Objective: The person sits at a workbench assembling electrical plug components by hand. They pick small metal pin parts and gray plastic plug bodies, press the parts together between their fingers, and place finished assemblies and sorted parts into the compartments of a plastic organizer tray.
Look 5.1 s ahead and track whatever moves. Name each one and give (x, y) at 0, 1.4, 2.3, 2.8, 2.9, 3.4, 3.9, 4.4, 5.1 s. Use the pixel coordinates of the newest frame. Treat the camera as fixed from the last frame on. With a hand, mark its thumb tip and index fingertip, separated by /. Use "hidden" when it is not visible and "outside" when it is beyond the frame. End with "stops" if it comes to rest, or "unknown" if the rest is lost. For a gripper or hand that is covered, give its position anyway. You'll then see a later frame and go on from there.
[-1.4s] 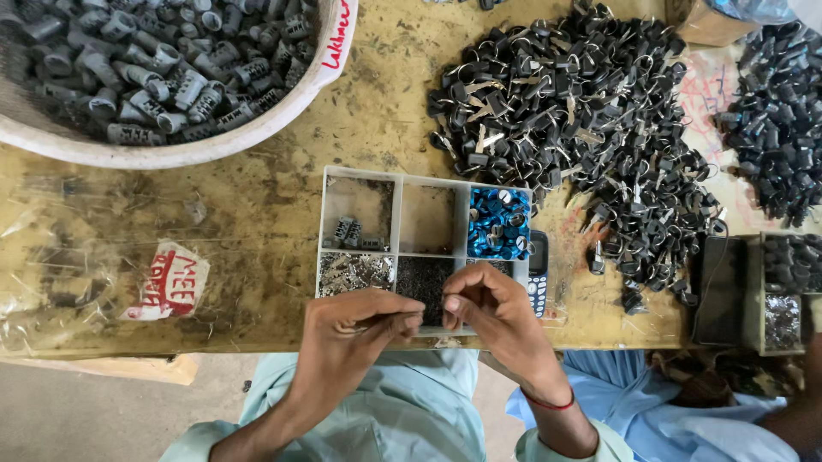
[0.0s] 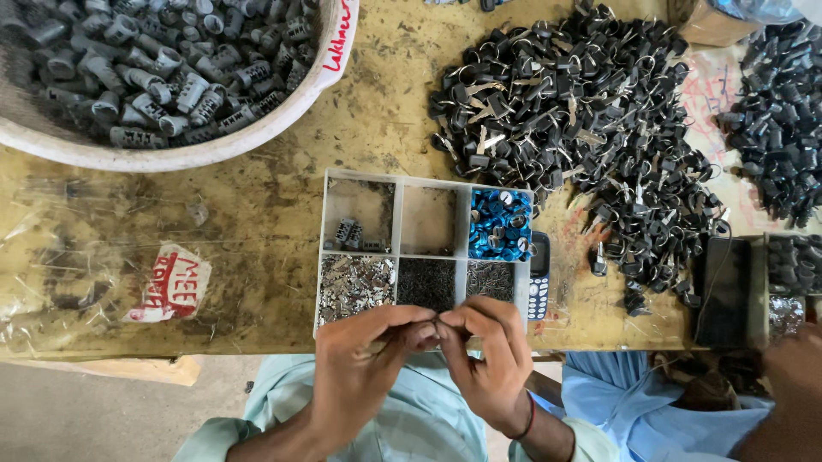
gray slotted cylindrical body: (344, 231) (344, 231) (344, 231) (344, 231) (344, 231) (396, 294) (410, 321) (429, 321) (431, 330)
left hand: (426, 327)/(425, 307) (433, 316)/(438, 315) (432, 329)/(431, 330) (409, 346)/(407, 347) (396, 336)/(397, 337) (380, 320)/(384, 318) (408, 324)/(400, 330) (423, 335)/(421, 314) (424, 340)/(428, 331)
right hand: (442, 320)/(455, 313) (446, 329)/(455, 318) (440, 334)/(455, 320) (428, 352)/(426, 329) (421, 308)/(416, 287) (403, 306)/(399, 286) (452, 322)/(416, 304) (437, 327)/(435, 285) (504, 261)/(506, 244)

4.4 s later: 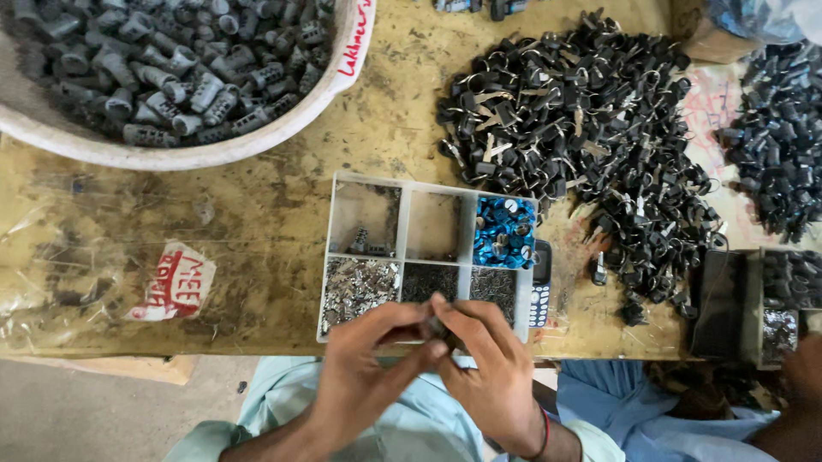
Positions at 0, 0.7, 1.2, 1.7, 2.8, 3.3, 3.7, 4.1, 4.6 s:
gray slotted cylindrical body: (433, 326) (434, 335) (438, 338) hidden (417, 325) (421, 326) (445, 343) (520, 296) (587, 253)
shiny blue cap: hidden (502, 258) (456, 342) hidden (440, 327) (444, 328) (461, 345) (532, 302) (593, 265)
black-headed keys on a ring: (598, 269) (598, 269) (598, 269) (598, 269) (610, 287) (622, 278) (483, 338) (542, 311) (596, 285)
left hand: (428, 340)/(426, 320) (427, 345)/(433, 337) (426, 368)/(437, 347) (415, 375)/(432, 352) (435, 340)/(444, 313) (438, 342)/(445, 316) (449, 352)/(457, 325) (453, 383)/(461, 359) (392, 320)/(404, 294)
right hand: (440, 333)/(441, 291) (508, 269)/(510, 251) (469, 348)/(459, 331) (453, 343)/(460, 334) (587, 280)/(599, 271) (623, 278)/(626, 270) (496, 343)/(487, 323) (474, 373)/(467, 318) (575, 291)/(585, 269)

